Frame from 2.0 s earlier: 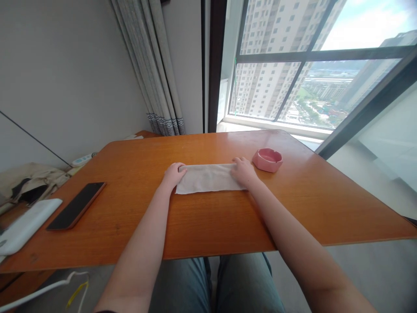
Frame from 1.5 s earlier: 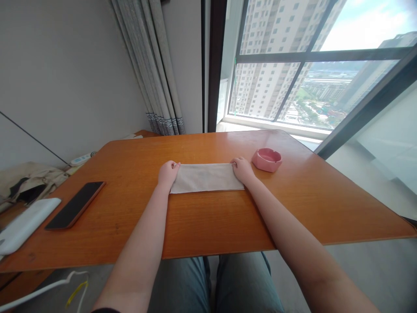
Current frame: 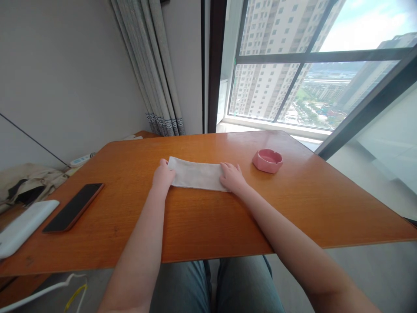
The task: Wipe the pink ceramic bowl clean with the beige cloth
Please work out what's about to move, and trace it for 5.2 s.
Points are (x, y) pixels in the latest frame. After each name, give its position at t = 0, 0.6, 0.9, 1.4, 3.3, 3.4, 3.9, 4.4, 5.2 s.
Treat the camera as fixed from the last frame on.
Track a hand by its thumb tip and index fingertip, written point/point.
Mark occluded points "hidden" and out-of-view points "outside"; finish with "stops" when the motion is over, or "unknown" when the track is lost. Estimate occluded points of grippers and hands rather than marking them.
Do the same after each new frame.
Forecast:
beige cloth: (199, 176) (203, 171) (203, 171) (216, 175) (291, 191) stops
pink ceramic bowl: (268, 160) (268, 160) (268, 160) (268, 160) (268, 160) (268, 160) (268, 160) (260, 156) (156, 159)
left hand: (172, 171)/(169, 164) (213, 178)/(216, 176) (217, 177)/(216, 179) (195, 162)/(196, 170) unknown
right hand: (222, 176)/(220, 164) (218, 176)/(220, 170) (223, 174)/(221, 166) (204, 189)/(205, 187) (197, 177)/(195, 177) (197, 177)/(194, 177) (247, 153)/(255, 144) (253, 160)/(256, 162) (207, 176)/(204, 166)

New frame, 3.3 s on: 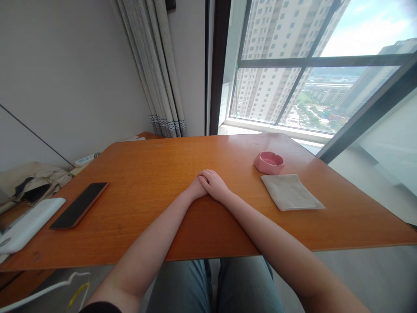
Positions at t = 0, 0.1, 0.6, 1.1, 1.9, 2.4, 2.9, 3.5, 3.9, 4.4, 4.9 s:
beige cloth: (290, 191) (290, 191) (290, 191) (290, 191) (290, 191) (290, 191) (284, 193) (166, 197) (114, 206) (116, 210) (116, 210)
pink ceramic bowl: (269, 163) (269, 163) (269, 163) (262, 158) (161, 159) (146, 165) stops
right hand: (200, 177)/(197, 177) (200, 177)/(197, 178) (250, 155)/(257, 146) (255, 162)/(258, 164) (209, 177)/(207, 166) (214, 174)/(210, 173) (277, 176)/(279, 173) (212, 187)/(208, 182) (217, 182)/(217, 179) (219, 179)/(213, 171) (219, 180)/(213, 178)

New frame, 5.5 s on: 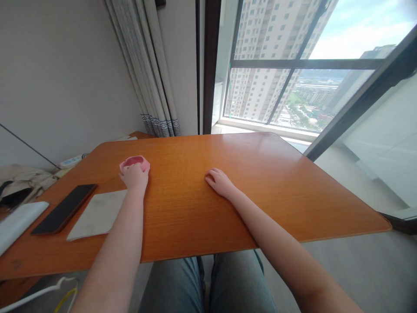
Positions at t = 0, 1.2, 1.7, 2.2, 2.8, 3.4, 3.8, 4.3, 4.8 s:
beige cloth: (102, 214) (102, 214) (109, 211) (143, 188) (219, 158) (206, 178) (204, 173) (207, 168) (204, 170)
pink ceramic bowl: (135, 164) (204, 172) (203, 176) (203, 174) (203, 177) (200, 168) (199, 163) (200, 159) (197, 161)
left hand: (150, 167)/(145, 171) (211, 187)/(208, 182) (98, 205)/(97, 199) (139, 186)/(135, 183) (199, 156)/(196, 156) unknown
right hand: (207, 177)/(205, 176) (212, 173)/(207, 162) (213, 165)/(207, 162) (215, 160)/(213, 158) (225, 156)/(221, 153) (206, 185)/(204, 182) (201, 178)/(201, 179) (205, 174)/(203, 174) (204, 174)/(202, 176)

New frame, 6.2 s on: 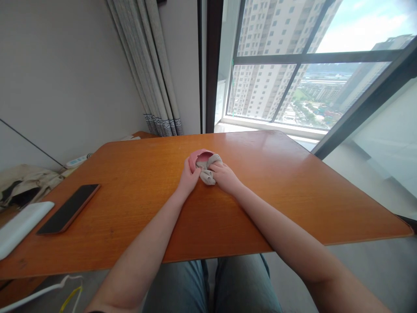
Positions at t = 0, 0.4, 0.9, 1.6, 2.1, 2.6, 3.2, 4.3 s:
left hand: (201, 168)/(196, 158) (203, 169)/(194, 158) (204, 167)/(192, 156) (201, 166)/(191, 154) (202, 165)/(194, 158) (202, 166)/(193, 156) (200, 166)/(189, 152) (200, 168)/(191, 153)

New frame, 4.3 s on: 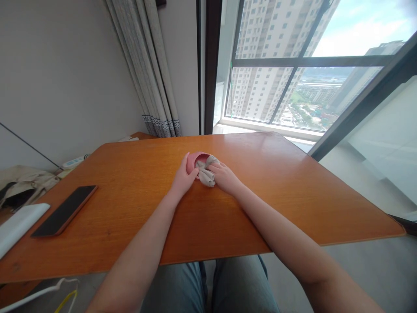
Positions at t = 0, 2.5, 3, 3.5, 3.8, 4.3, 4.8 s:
beige cloth: (207, 171) (204, 165) (215, 163) (206, 164) (214, 164) (212, 164) (207, 162)
pink ceramic bowl: (198, 162) (187, 163) (205, 175) (195, 166) (206, 179) (201, 170) (193, 163)
left hand: (198, 169)/(190, 153) (187, 162)/(182, 160) (201, 162)/(204, 159) (196, 161)/(198, 155) (200, 163)/(206, 164) (201, 164)/(202, 158) (194, 159)/(194, 151)
right hand: (207, 176)/(203, 175) (203, 178)/(197, 163) (216, 168)/(212, 153) (205, 172)/(202, 160) (208, 165)/(207, 159) (209, 167)/(206, 158) (205, 168)/(207, 152)

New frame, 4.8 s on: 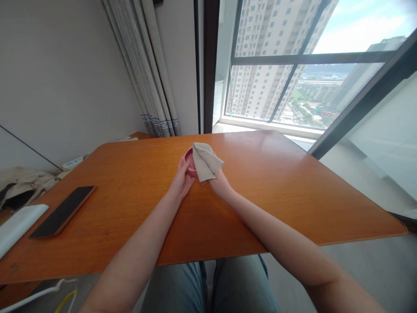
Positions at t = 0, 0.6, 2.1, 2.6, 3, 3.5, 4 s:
beige cloth: (206, 162) (204, 163) hidden (220, 158) (220, 158) (220, 159) (216, 158)
pink ceramic bowl: (192, 163) (190, 164) (186, 156) (200, 165) (199, 161) (204, 169) (207, 174)
left hand: (193, 159)/(192, 150) (188, 158)/(188, 150) (183, 155)/(187, 151) (194, 160)/(194, 156) (196, 163)/(187, 156) (195, 161)/(199, 159) (199, 162)/(203, 163)

